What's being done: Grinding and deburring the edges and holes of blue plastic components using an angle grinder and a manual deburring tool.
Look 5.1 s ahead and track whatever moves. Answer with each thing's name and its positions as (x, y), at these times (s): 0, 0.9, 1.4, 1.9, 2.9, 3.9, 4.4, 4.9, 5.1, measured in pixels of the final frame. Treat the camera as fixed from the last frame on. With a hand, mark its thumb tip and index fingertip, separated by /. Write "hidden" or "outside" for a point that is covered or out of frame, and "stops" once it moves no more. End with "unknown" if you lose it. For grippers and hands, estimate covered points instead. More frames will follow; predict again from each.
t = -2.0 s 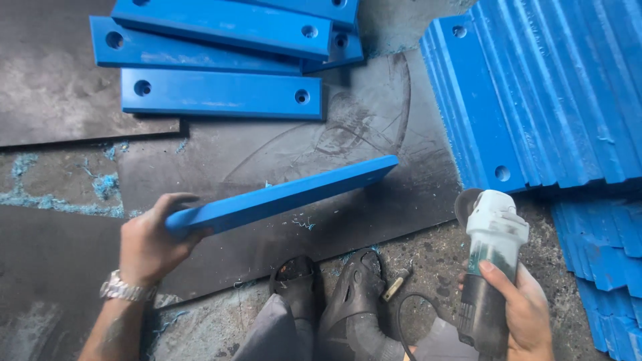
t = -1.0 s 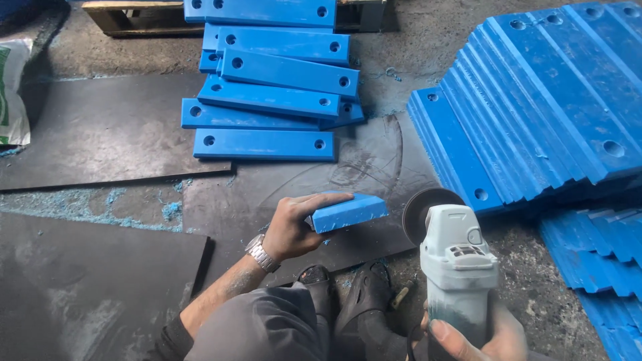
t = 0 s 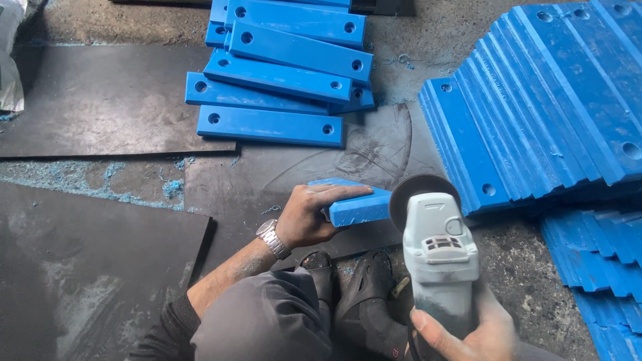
blue plastic bar with two holes: (351, 203) (344, 200) (346, 200) (364, 209) (388, 152) (337, 190) (334, 199) stops
white and green angle grinder: (441, 276) (430, 280) (416, 284) (440, 319) (526, 313) (458, 216) (445, 208) (432, 205) (387, 210)
left hand: (353, 219)/(368, 190) (351, 223)/(368, 192) (357, 225)/(373, 195) (368, 240)/(385, 207) (359, 172)/(357, 150) (343, 196)/(349, 183) (311, 207)/(309, 195) stops
right hand: (422, 318)/(443, 261) (414, 322)/(432, 264) (406, 334)/(424, 271) (513, 311)/(455, 311) (521, 331)/(504, 314) (441, 217)/(451, 213) (430, 207)/(441, 203) (413, 206)/(431, 201) (375, 214)/(396, 205)

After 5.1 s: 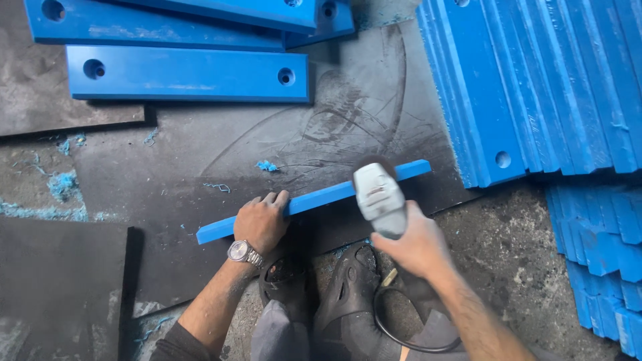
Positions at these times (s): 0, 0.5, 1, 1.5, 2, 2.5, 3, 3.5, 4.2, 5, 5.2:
blue plastic bar with two holes: (315, 200) (319, 200) (358, 193) (349, 196) (349, 197) (347, 199) (346, 193) (352, 192) (309, 208) (291, 226) (375, 360)
white and green angle grinder: (391, 226) (481, 221) (419, 236) (319, 263) (310, 260) (328, 262) (283, 272) (423, 241) (385, 255) (512, 315) (519, 356)
left hand: (284, 214)/(283, 197) (291, 214)/(289, 198) (259, 226)/(264, 206) (244, 232)/(245, 211) (245, 232)/(243, 212) (244, 230)/(243, 211) (242, 230)/(238, 207) (270, 223)/(264, 198) (228, 242)/(235, 217) (203, 271)/(172, 235) outside/(346, 352)
right hand: (376, 236)/(401, 214) (457, 221)/(467, 210) (396, 243)/(410, 224) (298, 280)/(317, 248) (289, 281)/(312, 247) (305, 276)/(322, 251) (265, 282)/(285, 257) (409, 228)/(414, 226) (373, 259)/(375, 243) (511, 316)/(496, 295) outside/(502, 334)

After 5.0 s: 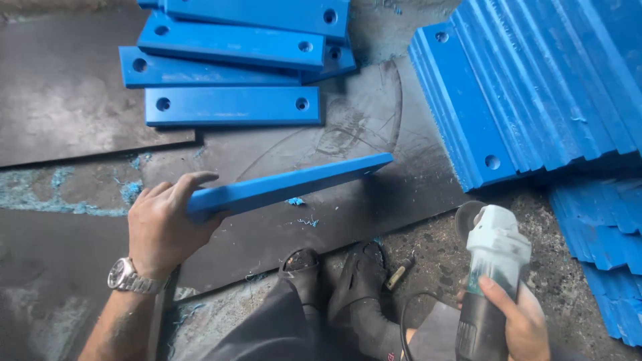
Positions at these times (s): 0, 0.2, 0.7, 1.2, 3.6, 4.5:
blue plastic bar with two holes: (291, 186) (319, 203) (389, 262) (383, 260) (391, 261) (316, 135)
white and green angle grinder: (493, 281) (500, 315) (519, 353) (500, 336) hidden (467, 272)
left hand: (231, 214)/(214, 181) (299, 218)/(294, 172) (386, 273)/(399, 243) (387, 285)/(405, 247) (395, 296)/(418, 261) (313, 154)/(303, 134)
right hand: (487, 277)/(479, 268) (494, 328)/(487, 301) outside/(504, 328) outside/(497, 318) unknown

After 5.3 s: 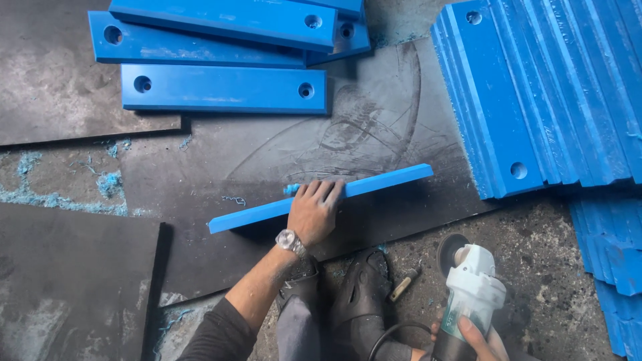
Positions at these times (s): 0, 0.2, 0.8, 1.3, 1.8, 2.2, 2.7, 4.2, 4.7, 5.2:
blue plastic bar with two holes: (323, 199) (323, 196) (329, 192) (330, 197) (330, 197) (333, 202) (335, 223) (302, 230) stops
white and green angle grinder: (467, 309) (459, 306) (452, 296) (449, 228) (380, 236) (491, 246) (483, 251) (447, 203) stops
pen-shaped manual deburring tool: (402, 287) (402, 287) (402, 287) (402, 287) (402, 287) (402, 287) (402, 287) (402, 287) (419, 285) (414, 237)
left hand: (332, 207)/(340, 184) (314, 226)/(328, 195) (252, 232)/(228, 201) (299, 213)/(290, 174) (288, 218)/(288, 175) (294, 221)/(290, 187) (297, 255)/(295, 211) (296, 257)/(298, 209) (293, 256)/(293, 210) (335, 249)/(327, 198)
right hand: (464, 315)/(455, 302) (457, 314)/(454, 304) (442, 306)/(444, 292) (433, 231)/(443, 220) (368, 251)/(386, 222) (483, 263)/(480, 240) (479, 277)/(483, 240) (426, 275)/(419, 252) (433, 288)/(425, 272) (395, 251)/(405, 235)

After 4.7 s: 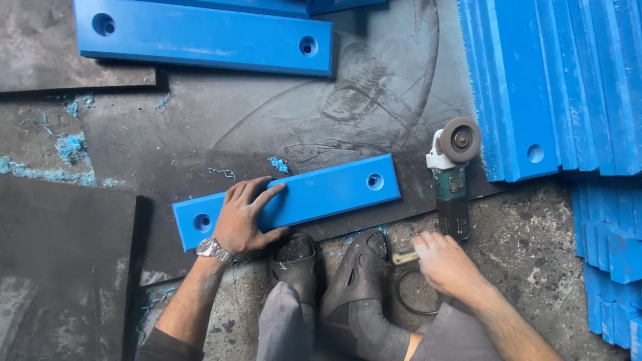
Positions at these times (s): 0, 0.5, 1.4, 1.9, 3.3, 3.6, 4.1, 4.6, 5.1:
blue plastic bar with two holes: (288, 202) (288, 202) (288, 202) (288, 202) (283, 190) (302, 168) (312, 171) stops
pen-shaped manual deburring tool: (408, 257) (408, 215) (386, 180) (393, 195) (375, 209) (338, 210) (219, 215) (185, 204) (200, 213)
left hand: (282, 233)/(283, 183) (327, 225)/(320, 170) (332, 225)/(317, 166) (330, 224)/(319, 166) (253, 228)/(219, 184) (271, 213)/(235, 168) (241, 226)/(193, 180) stops
right hand: (424, 261)/(417, 245) (393, 229)/(403, 212) (388, 189)/(393, 175) (395, 199)/(408, 194) (394, 211)/(390, 206) (360, 213)/(365, 202) (253, 214)/(252, 199) (231, 197)/(234, 188) (245, 208)/(251, 199)

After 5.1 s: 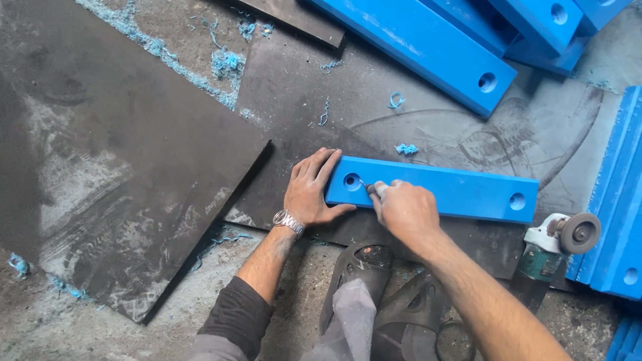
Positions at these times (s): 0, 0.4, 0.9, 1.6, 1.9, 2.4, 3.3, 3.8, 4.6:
blue plastic bar with two holes: (433, 191) (433, 191) (433, 191) (433, 191) (425, 192) (438, 143) outside hidden hidden
white and green angle grinder: (544, 263) (544, 263) (544, 263) (544, 263) (544, 263) (544, 263) (544, 263) (550, 247) (592, 331)
pen-shaped manual deburring tool: (376, 190) (376, 187) (375, 185) (447, 247) (442, 247) (438, 231) (417, 225) (436, 235) (467, 260)
left hand: (352, 209)/(338, 151) (348, 204)/(340, 153) (352, 206)/(338, 150) (413, 186)/(414, 151) (422, 217)/(440, 163) (459, 180)/(475, 118) (433, 241)/(417, 231) (429, 243)/(412, 231) (502, 209)/(500, 176)
right hand: (372, 197)/(376, 192) (335, 192)/(337, 188) (375, 185)/(387, 184) (454, 250)/(446, 247) (450, 248)/(440, 244) (444, 236)/(433, 234) (413, 231)/(414, 222) (506, 258)/(549, 270) (572, 339)/(555, 310)

